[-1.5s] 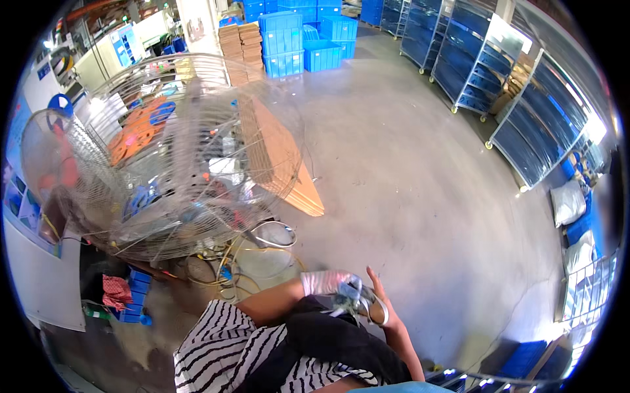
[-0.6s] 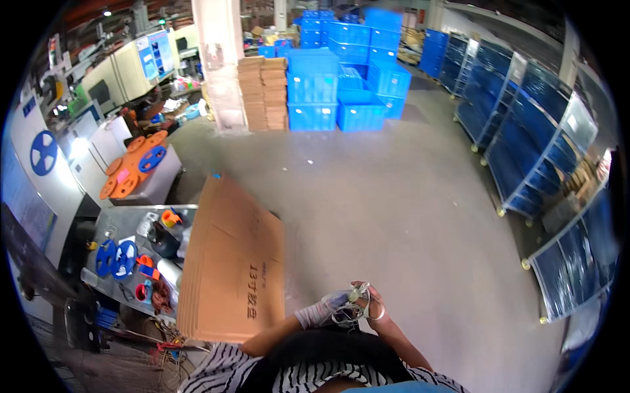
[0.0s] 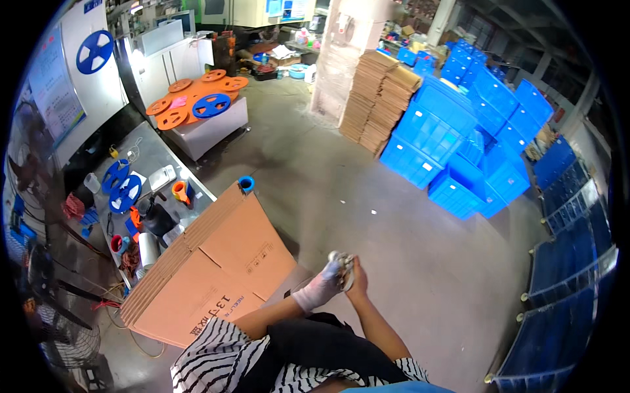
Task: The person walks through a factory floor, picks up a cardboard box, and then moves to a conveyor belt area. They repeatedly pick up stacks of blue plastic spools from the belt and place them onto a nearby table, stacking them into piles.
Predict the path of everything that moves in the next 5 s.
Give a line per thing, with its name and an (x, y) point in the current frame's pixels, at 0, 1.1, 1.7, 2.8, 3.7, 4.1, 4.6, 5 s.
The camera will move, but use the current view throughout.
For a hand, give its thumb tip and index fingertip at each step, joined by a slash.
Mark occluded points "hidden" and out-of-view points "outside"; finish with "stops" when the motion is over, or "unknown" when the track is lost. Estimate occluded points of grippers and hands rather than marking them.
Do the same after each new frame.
bundle of white strapping cord: (344, 272) (308, 99) (289, 69) (344, 62) hidden hidden hidden hidden
left hand: (337, 260)/(351, 260) (300, 95)/(298, 97) (290, 65)/(286, 66) (268, 69)/(268, 69) (276, 77)/(273, 80) (304, 113)/(304, 120) (335, 124)/(334, 125) (344, 142)/(342, 141)
right hand: (341, 270)/(349, 256) (320, 94)/(312, 95) (291, 73)/(289, 66) (340, 63)/(345, 63) (319, 72)/(324, 71) (281, 86)/(279, 91) (245, 119)/(242, 122) (295, 189)/(294, 198)

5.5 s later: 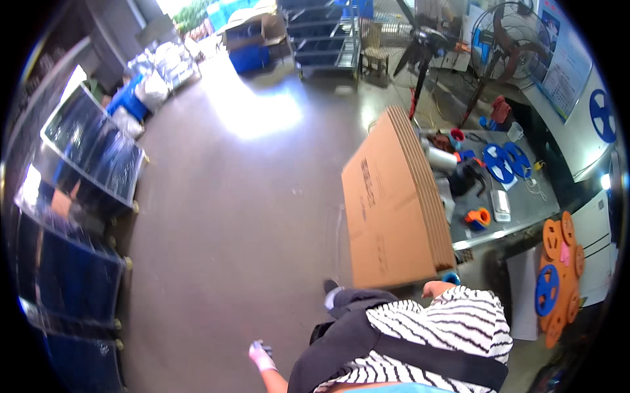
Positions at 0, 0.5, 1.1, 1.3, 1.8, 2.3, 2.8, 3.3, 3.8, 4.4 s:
white and blue work glove: hidden hidden hidden hidden hidden hidden (436, 55) (481, 72) (517, 87) hidden
left hand: (261, 343)/(264, 342) (260, 252)/(260, 254) (254, 109)/(256, 113) (277, 110)/(278, 115) (314, 87)/(313, 90) (393, 46)/(395, 51) (444, 40)/(448, 43) (489, 60)/(491, 64) (494, 48)/(495, 53) (512, 69)/(510, 73)
right hand: (421, 296)/(423, 292) (271, 178)/(268, 173) (356, 180)/(359, 183) (326, 98)/(328, 102) (374, 96)/(378, 100) (400, 105)/(401, 108) (450, 49)/(447, 49) (491, 65)/(488, 67) (524, 78)/(524, 81) (528, 105)/(528, 107)

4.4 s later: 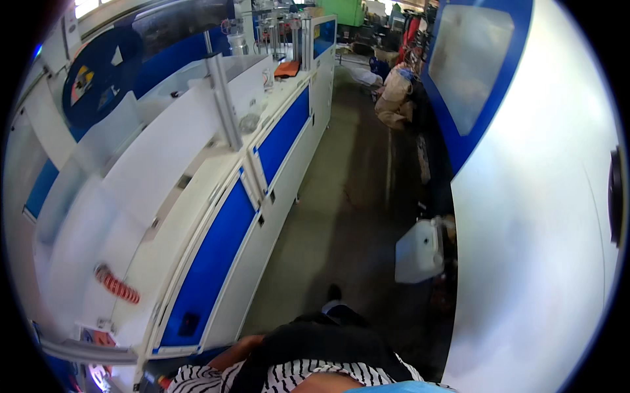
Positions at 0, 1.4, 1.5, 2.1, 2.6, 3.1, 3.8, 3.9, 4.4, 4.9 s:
translucent square plastic sheet with a hole: hidden (250, 82) (249, 83) (256, 79) (282, 60) (300, 89) (380, 110) (393, 114) (372, 245) outside
left hand: (282, 343)/(283, 341) (301, 89)/(295, 97) (301, 89)/(295, 98) (303, 103)/(294, 110) (302, 100)/(292, 103) (301, 92)/(279, 105) (395, 115)/(389, 124) (405, 121)/(402, 128) (397, 260)/(392, 261) outside
right hand: (388, 353)/(389, 352) (264, 88)/(261, 84) (264, 87)/(262, 85) (262, 70)/(260, 72) (288, 49)/(280, 50) (282, 82)/(281, 86) (359, 106)/(366, 108) (363, 108)/(368, 110) (314, 257)/(318, 246) outside

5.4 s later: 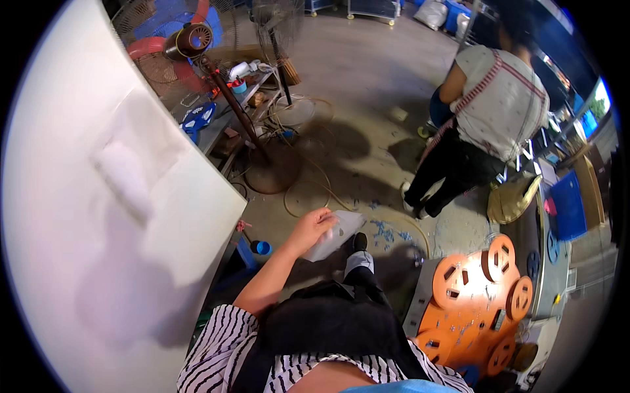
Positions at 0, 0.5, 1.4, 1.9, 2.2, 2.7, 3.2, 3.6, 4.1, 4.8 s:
translucent square plastic sheet with a hole: (334, 235) (278, 218) (334, 58) (326, 41) (313, 23) (289, 24) (256, 30) (243, 39) (234, 46) (235, 45)
left hand: (332, 221)/(332, 224) (269, 221)/(267, 223) (331, 56)/(333, 58) (321, 36)/(323, 38) (309, 21)/(308, 24) (286, 22)/(282, 25) (254, 28)/(250, 32) (244, 38)/(241, 41) (235, 45)/(234, 47) (254, 37)/(257, 38)
right hand: (403, 325)/(403, 329) (392, 143)/(391, 146) (381, 84)/(380, 87) (353, 37)/(352, 39) (366, 45)/(366, 46) (328, 19)/(328, 19) (285, 25)/(286, 26) (263, 29)/(264, 30) (227, 41)/(228, 43) (208, 65)/(205, 67)

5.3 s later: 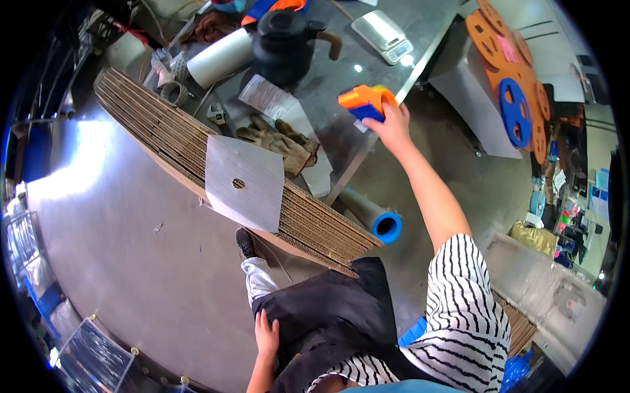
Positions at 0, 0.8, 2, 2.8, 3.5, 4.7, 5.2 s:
orange and blue tape dispenser: (366, 102) outside outside (300, 367) (333, 348) (328, 354) (328, 353)
left hand: (277, 322)/(264, 310) (188, 373)/(193, 368) outside/(114, 335) (205, 217)/(216, 205) (229, 196)/(225, 195) (215, 203)/(229, 195) (216, 215)/(214, 208)
right hand: (369, 121)/(378, 105) outside/(242, 376) outside/(242, 381) (300, 377)/(324, 351) (331, 361)/(352, 338) (327, 366)/(349, 341) (326, 366)/(348, 341)

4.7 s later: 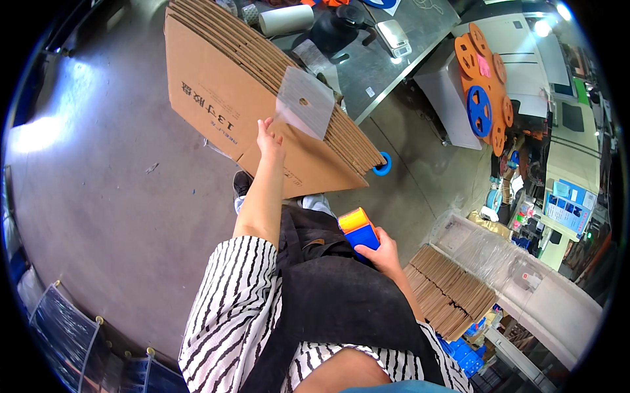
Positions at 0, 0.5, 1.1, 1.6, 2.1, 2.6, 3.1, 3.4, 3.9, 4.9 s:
orange and blue tape dispenser: (359, 231) (362, 226) (336, 235) (326, 231) (324, 207) (347, 217) (368, 202) (365, 153) stops
left hand: (260, 120)/(268, 119) (264, 126)/(255, 126) (328, 214)/(323, 223) (311, 204)/(307, 204) (315, 221)/(314, 218) (299, 152)/(309, 143) (309, 148)/(318, 134) (303, 156)/(310, 140) (312, 176)/(325, 157) (300, 149)/(315, 131)
right hand: (356, 246)/(367, 230) (358, 243)/(368, 227) (333, 261)/(345, 225) (323, 259)/(339, 228) (319, 231)/(343, 212) (345, 233)/(363, 227) (365, 212)/(380, 200) (354, 167)/(370, 160) (336, 154)/(332, 157) (323, 140)/(323, 144)

